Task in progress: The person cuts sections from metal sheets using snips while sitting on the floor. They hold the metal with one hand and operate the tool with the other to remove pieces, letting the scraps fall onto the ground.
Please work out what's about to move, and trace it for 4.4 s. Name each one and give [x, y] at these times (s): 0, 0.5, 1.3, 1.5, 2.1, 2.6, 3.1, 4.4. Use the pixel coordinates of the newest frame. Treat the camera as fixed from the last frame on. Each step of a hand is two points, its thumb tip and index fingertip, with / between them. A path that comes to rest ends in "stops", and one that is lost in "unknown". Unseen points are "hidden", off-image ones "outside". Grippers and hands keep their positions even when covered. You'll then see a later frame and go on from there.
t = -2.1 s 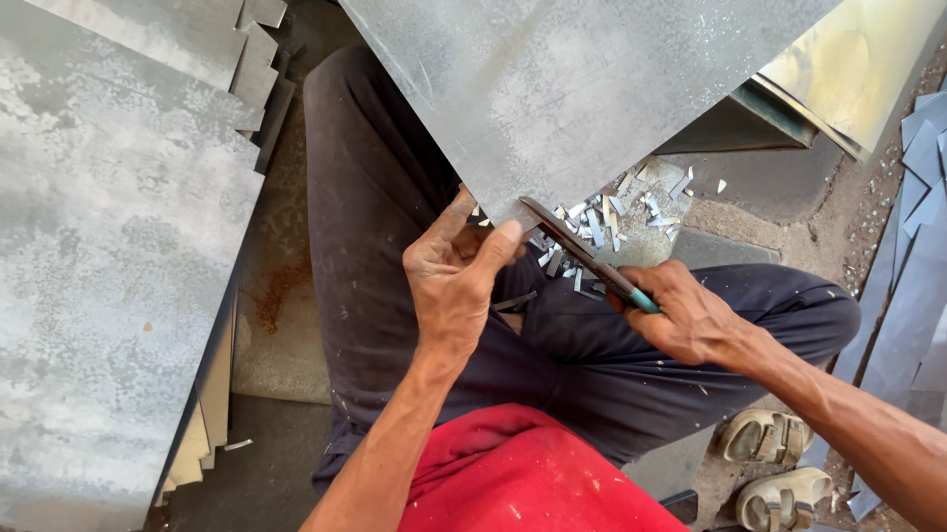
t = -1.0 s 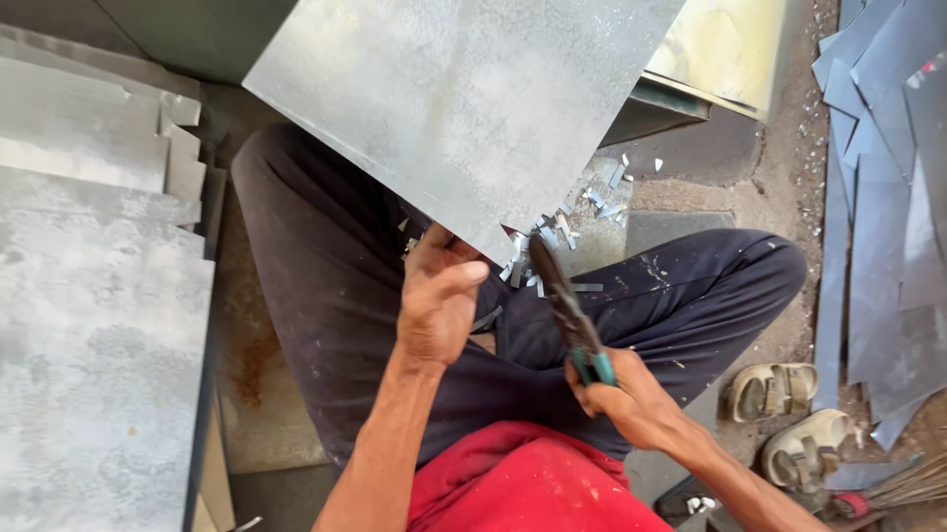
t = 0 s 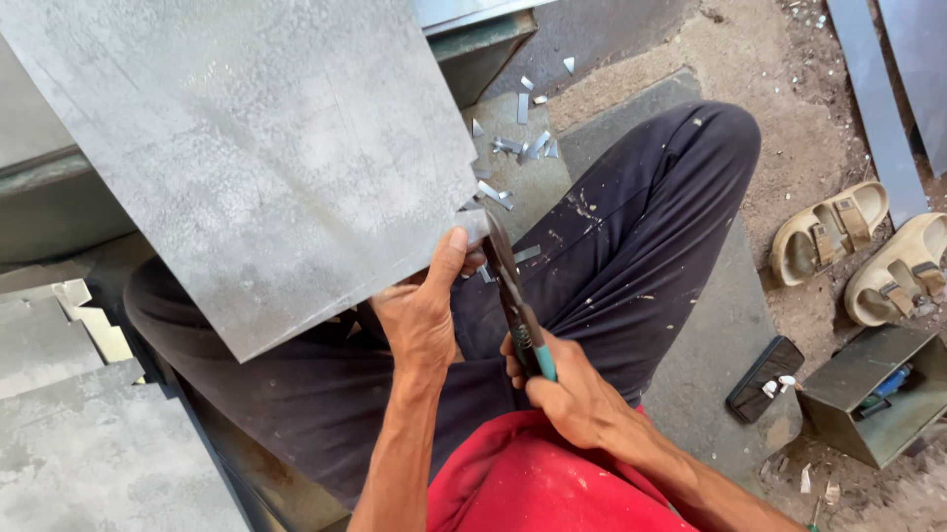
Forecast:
tin snips with teal handles: [515, 303] [521, 306] [476, 364] [419, 370] [500, 329] [524, 315] [424, 295] [486, 312]
mottled grey galvanized metal sheet: [252, 140] [267, 153] [313, 166] [323, 172] [286, 102] [239, 95] [188, 130] [212, 51]
left hand: [456, 235]/[450, 226] [450, 244]/[444, 231] [280, 353]/[268, 338] [311, 352]/[297, 333] [218, 159]/[245, 230] [271, 325]/[293, 309] [274, 369]/[267, 353] [333, 297]/[342, 278]
right hand: [537, 387]/[513, 358] [538, 396]/[515, 367] [538, 430]/[507, 404] [485, 432]/[456, 408] [549, 397]/[544, 390] [562, 383]/[554, 380] [500, 314]/[480, 307] [547, 367]/[518, 355]

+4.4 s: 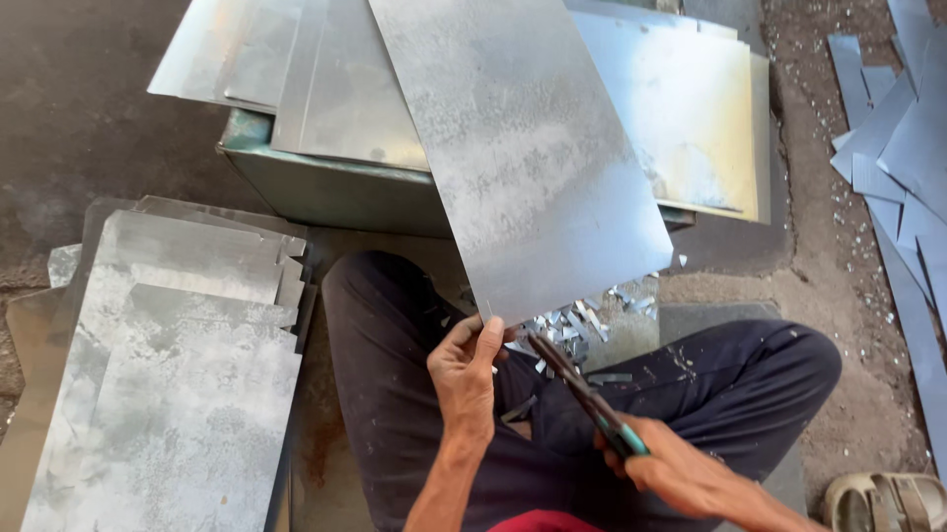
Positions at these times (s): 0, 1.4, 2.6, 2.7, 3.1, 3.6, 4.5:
tin snips with teal handles: [587, 396] [632, 399] [558, 402] [557, 399] [527, 385] [525, 383] [627, 439]
mottled grey galvanized metal sheet: [518, 140] [507, 193] [463, 202] [451, 202] [450, 204] [450, 207] [559, 191]
left hand: [495, 321]/[501, 313] [618, 299]/[621, 300] [481, 345]/[447, 290] [476, 343]/[441, 290] [473, 345]/[436, 297] [471, 353]/[446, 301] [643, 342]/[637, 338]
right hand: [631, 467]/[601, 448] [627, 479]/[606, 458] [600, 476]/[565, 443] [603, 475]/[572, 448] [562, 453]/[535, 425] [563, 442]/[559, 433] [610, 500]/[581, 451]

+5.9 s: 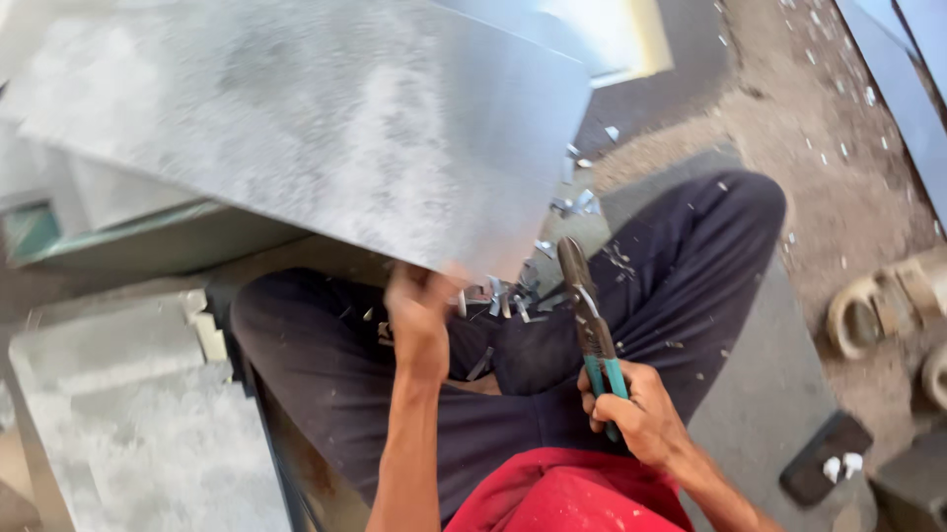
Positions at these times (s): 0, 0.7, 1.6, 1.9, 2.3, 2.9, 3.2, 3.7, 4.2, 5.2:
tin snips with teal handles: [592, 328] [496, 324] [514, 324] [526, 335] [476, 302] [456, 299] [480, 279] [593, 307] [500, 329] [529, 307]
mottled grey galvanized metal sheet: [318, 118] [86, 387] [104, 504] stops
shiny smooth metal sheet with yellowish sheen: [599, 30] [599, 30] [417, 15] [482, 48] [516, 38] [520, 42] [505, 38] [462, 101] [460, 129] [447, 116]
left hand: [455, 266]/[445, 241] [126, 466]/[128, 460] [162, 209]/[149, 199] [332, 319]/[333, 309] [338, 336]/[336, 328] [338, 341]/[329, 341] [311, 343]/[303, 334] [393, 250]/[428, 273] [380, 300]/[388, 286] [353, 198]/[368, 257]
right hand: [603, 401]/[586, 393] [531, 389]/[514, 383] [547, 393]/[530, 385] [577, 376]/[561, 367] [537, 332]/[526, 319] [514, 315]/[503, 307] [541, 277]/[547, 282] [623, 370]/[616, 374] [549, 397]/[521, 379] [584, 347]/[587, 343]

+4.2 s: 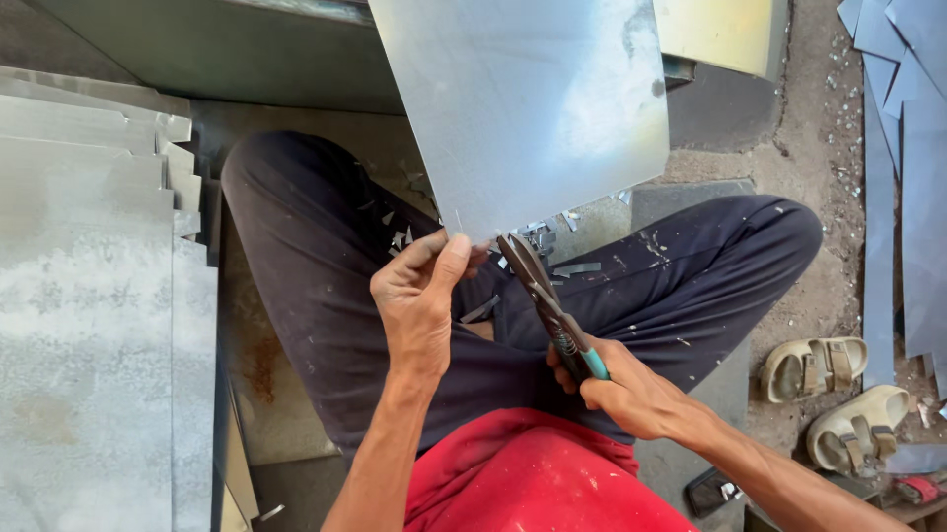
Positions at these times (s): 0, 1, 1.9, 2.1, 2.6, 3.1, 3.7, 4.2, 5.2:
tin snips with teal handles: [553, 313] [578, 300] [648, 328] [630, 339] [554, 318] [542, 309] [635, 325] [611, 336] [611, 361]
shiny smooth metal sheet with yellowish sheen: [525, 96] [534, 74] [425, 86] [411, 70] [430, 59] [440, 94] [436, 63] [520, 45] [527, 93]
left hand: [461, 244]/[471, 232] [481, 124]/[467, 194] [647, 233]/[647, 236] [638, 233]/[638, 231] [499, 268]/[461, 206] [485, 276]/[448, 210] [509, 267]/[495, 242] [677, 250]/[661, 240] [629, 255]/[600, 236]
right hand: [590, 396]/[558, 368] [624, 356]/[624, 353] [636, 403]/[626, 400] [624, 418]/[598, 400] [591, 395]/[558, 368] [586, 375]/[573, 363] [634, 411]/[623, 403] [585, 387]/[564, 347] [634, 432]/[626, 422]

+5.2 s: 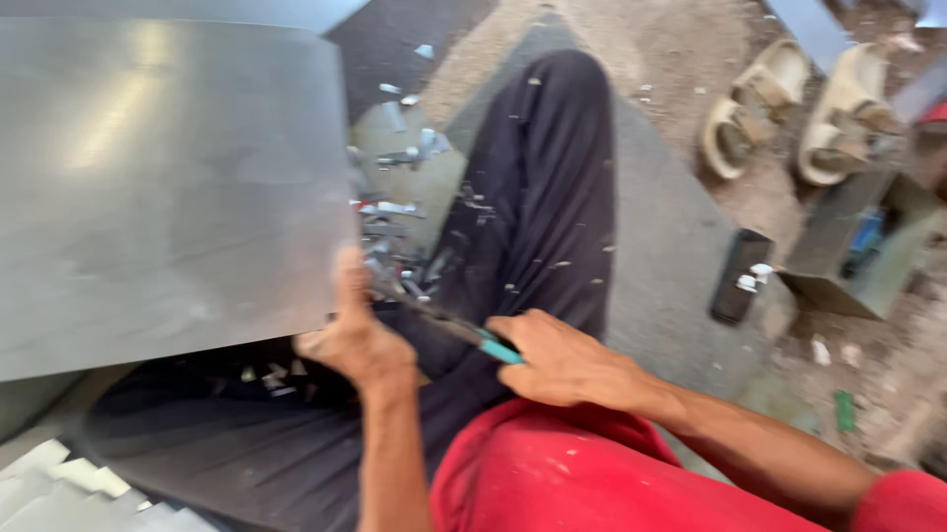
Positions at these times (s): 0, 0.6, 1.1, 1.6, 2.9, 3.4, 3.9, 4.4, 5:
tin snips with teal handles: [456, 325] [474, 312] [452, 292] [450, 301] [353, 378] [391, 343] [382, 323] [372, 320] [371, 323]
shiny smooth metal sheet with yellowish sheen: [163, 192] [75, 229] [63, 228] outside [49, 314] [55, 322] [75, 336] [63, 340] [36, 383]
left hand: [349, 262]/[322, 261] [365, 273]/[326, 258] [96, 336]/[134, 302] [69, 384]/[143, 321] [71, 442]/[147, 461] [255, 321]/[267, 310] [246, 324]/[259, 312] [223, 348]/[242, 339] [210, 401]/[195, 398]
right hand: [513, 370]/[510, 360] [514, 368]/[501, 377] [484, 354]/[466, 355] [485, 370]/[465, 364] [406, 416]/[402, 401] [427, 429]/[390, 389] [403, 391]/[405, 385] [401, 383]/[401, 379] [428, 355]/[413, 342]

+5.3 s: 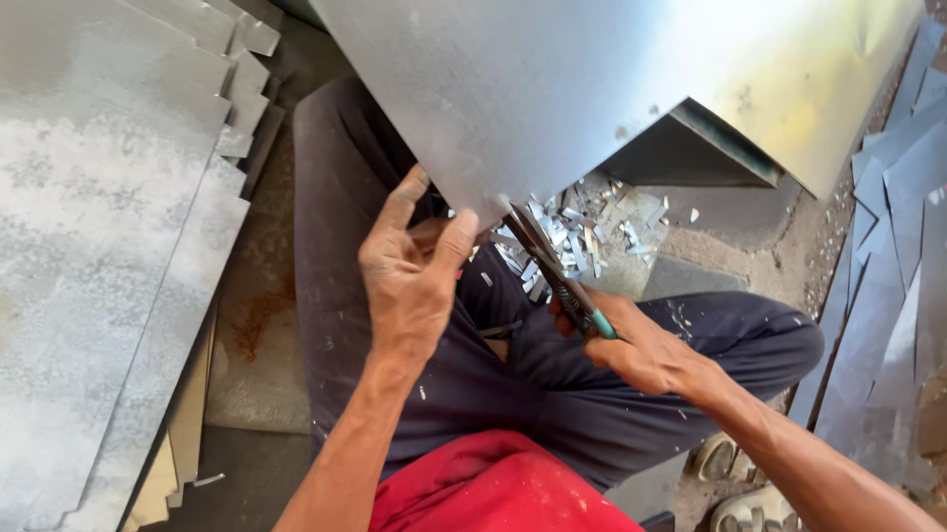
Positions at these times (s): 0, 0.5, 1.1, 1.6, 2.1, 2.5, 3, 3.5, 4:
tin snips with teal handles: [559, 278] [573, 267] [528, 289] [532, 307] [609, 355] [630, 348] [626, 350] [624, 351] [557, 328]
shiny smooth metal sheet with yellowish sheen: [511, 74] [520, 88] [498, 70] [482, 46] [619, 82] [656, 81] [645, 95] [650, 113] [674, 105]
left hand: [471, 222]/[436, 164] [480, 229]/[449, 174] [482, 213]/[450, 157] [486, 221]/[468, 165] [638, 248]/[637, 250] [675, 263]/[674, 257] [660, 261]/[659, 252] [672, 266]/[669, 255] [506, 208]/[513, 196]
right hand: [592, 351]/[562, 326] [606, 323]/[603, 319] [529, 369]/[511, 326] [528, 394]/[521, 388] [584, 430]/[556, 380] [600, 421]/[588, 382] [598, 420]/[586, 391] [589, 420]/[580, 406] [565, 425]/[540, 392]

